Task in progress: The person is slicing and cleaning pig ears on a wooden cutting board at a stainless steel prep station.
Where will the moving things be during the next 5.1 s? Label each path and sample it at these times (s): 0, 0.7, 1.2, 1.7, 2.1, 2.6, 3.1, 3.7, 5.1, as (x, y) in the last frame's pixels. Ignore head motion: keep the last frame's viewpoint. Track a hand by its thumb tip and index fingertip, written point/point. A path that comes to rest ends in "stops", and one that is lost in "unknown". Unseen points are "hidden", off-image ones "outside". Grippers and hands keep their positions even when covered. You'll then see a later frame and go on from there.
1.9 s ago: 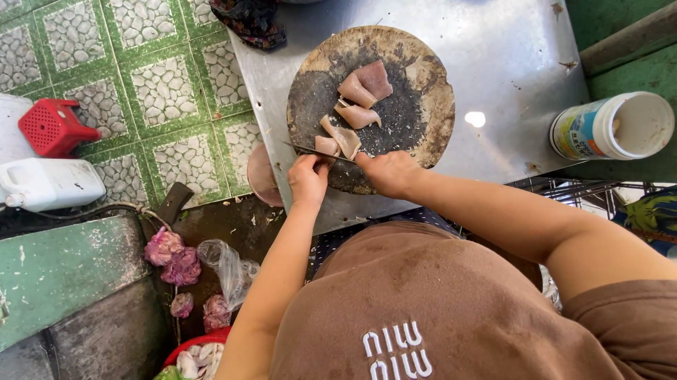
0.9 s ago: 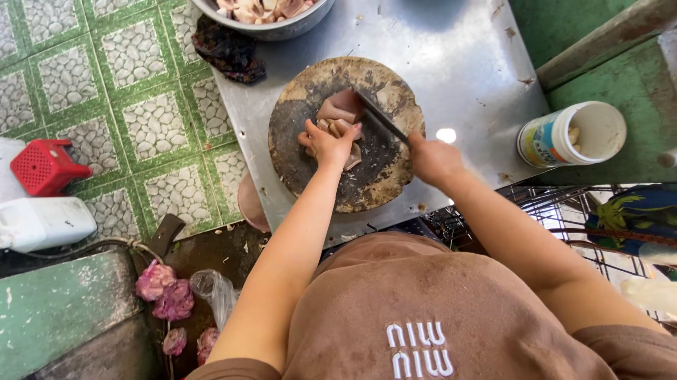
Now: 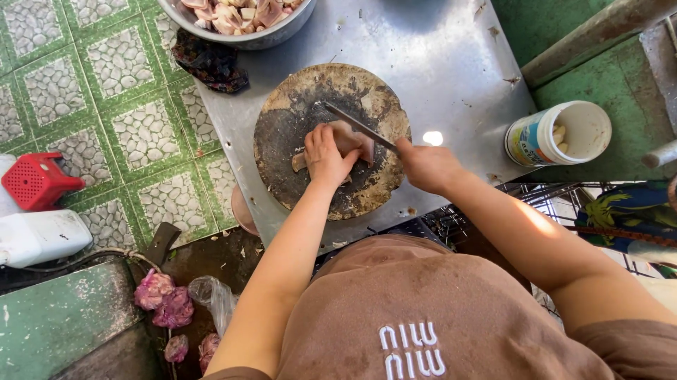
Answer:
cleaver with dark handle: (366, 130) (335, 131) (354, 150) (326, 125) (347, 132) (337, 165) (314, 149) (330, 181) (320, 191)
left hand: (356, 155)/(331, 126) (342, 156)/(337, 143) (345, 167)/(334, 148) (345, 168)/(334, 146) (343, 187)/(301, 156) (335, 177)/(316, 160) (337, 180)/(321, 161) (344, 201)/(318, 184) (333, 205)/(329, 198)
right hand: (404, 158)/(405, 153) (368, 161)/(368, 147) (401, 180)/(393, 168) (356, 161)/(356, 145) (382, 162)/(380, 146) (384, 188)/(376, 176) (352, 177)/(350, 166) (379, 197)/(372, 186) (365, 209)/(361, 199)

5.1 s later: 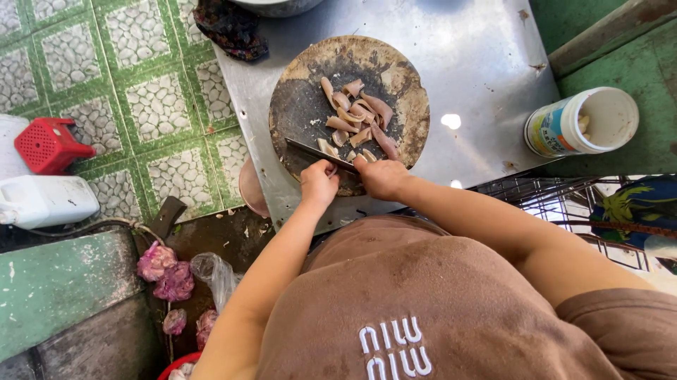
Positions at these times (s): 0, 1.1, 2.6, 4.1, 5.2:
cleaver with dark handle: (326, 157) (374, 149) (387, 92) (411, 61) (518, 11)
round wooden cutting board: (350, 114) (350, 114) (350, 114) (332, 131) (355, 118)
pig ear pieces: (355, 121) (361, 136) outside stops
left hand: (338, 174)/(334, 168) (364, 151)/(336, 97) (349, 166)/(359, 148) (279, 155)/(256, 154) (300, 156)/(275, 137)
right hand: (370, 178)/(366, 168) (379, 165)/(380, 164) (398, 130)/(408, 124) (414, 107)/(424, 96) (418, 112)/(422, 115)

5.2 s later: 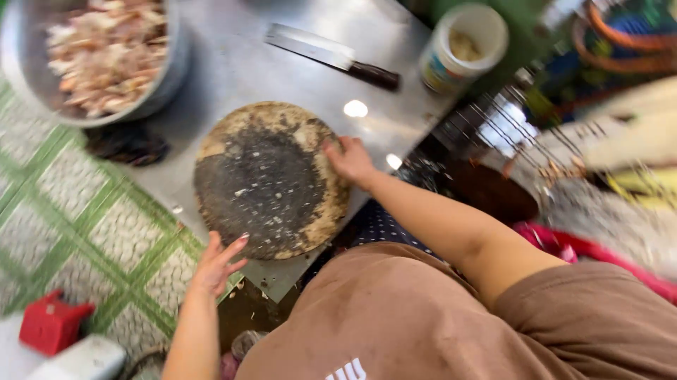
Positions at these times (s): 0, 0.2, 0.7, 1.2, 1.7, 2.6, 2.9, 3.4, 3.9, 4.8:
round wooden cutting board: (273, 179) (272, 157) (291, 144) (296, 172) (366, 217) (515, 258) (512, 242) (497, 240) (471, 265) (476, 245)
left hand: (241, 243)/(214, 231) (237, 217)/(215, 203) (236, 176)/(208, 170) (251, 168)/(222, 163) (311, 225)/(277, 227) (298, 215)/(260, 202) (298, 216)/(262, 202) (305, 217)/(272, 202) (300, 228)/(269, 213) unknown
right hand: (325, 144)/(335, 140) (330, 158)/(351, 144) (349, 173)/(358, 181) (359, 201)/(359, 201) (446, 250)/(435, 228) (538, 262)/(548, 254) (533, 254)/(545, 241) (517, 254)/(528, 242) (484, 278)/(497, 269) (501, 267)/(510, 247)

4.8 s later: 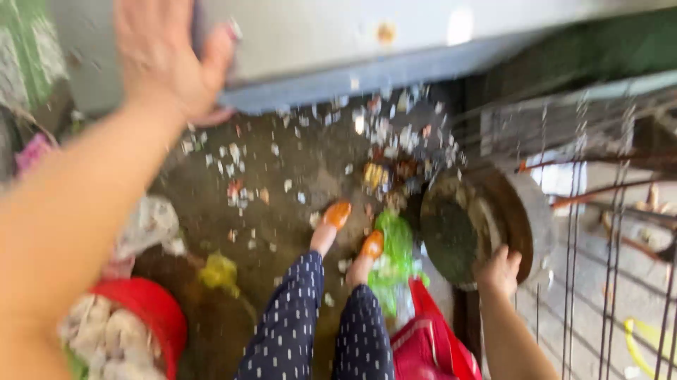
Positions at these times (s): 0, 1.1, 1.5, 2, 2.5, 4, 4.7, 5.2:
right hand: (475, 263)/(499, 251) (334, 234)/(334, 229) (254, 203)/(258, 202) (173, 338)/(176, 333) (194, 297)/(196, 294) outside outside outside

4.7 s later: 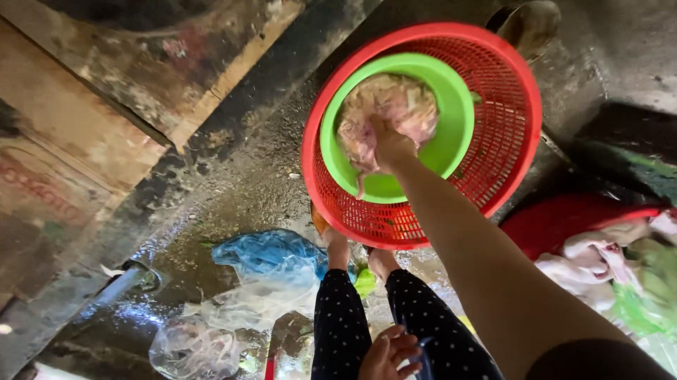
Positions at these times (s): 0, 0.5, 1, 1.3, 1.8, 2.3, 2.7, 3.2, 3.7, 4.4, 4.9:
pink plastic bag of meat: (387, 119) (360, 132) (495, 205) (613, 299) outside outside outside outside outside outside outside
left hand: (381, 333)/(396, 328) (377, 309)/(387, 306) (364, 274)/(381, 273) (358, 271)/(365, 273) (372, 208)/(373, 215) (606, 122)/(598, 124) outside outside outside outside outside
right hand: (384, 150)/(373, 118) (379, 157)/(375, 154) (499, 230)/(508, 233) (608, 273)/(623, 304) outside outside outside outside outside outside outside

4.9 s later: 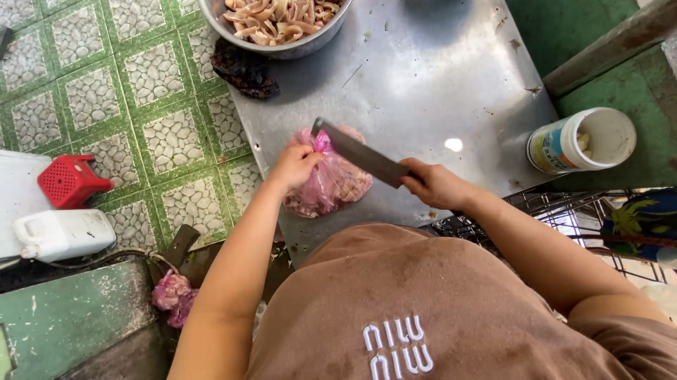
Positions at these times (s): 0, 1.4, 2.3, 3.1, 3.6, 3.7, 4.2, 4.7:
cleaver with dark handle: (367, 158) (437, 113) (317, 157) (377, 132) (415, 154) (408, 146) (412, 144) (503, 176)
pink plastic bag of meat: (326, 174) (313, 170) stops
small scrap of meat: hidden hidden (305, 165) (356, 155) (387, 149) (387, 152) (389, 159) (378, 147)
left hand: (321, 154)/(318, 160) (276, 191)/(270, 179) (321, 158)/(314, 154) (374, 174)/(373, 172) (381, 148)/(375, 145) (385, 148)/(385, 144) (399, 145)/(403, 146) (377, 150)/(381, 145)
right hand: (402, 182)/(398, 172) (428, 153)/(424, 151) (335, 181)/(338, 139) (379, 141)/(382, 136) (421, 178)/(429, 150) (411, 177)/(425, 144) (411, 170)/(427, 139) (502, 170)/(501, 164)

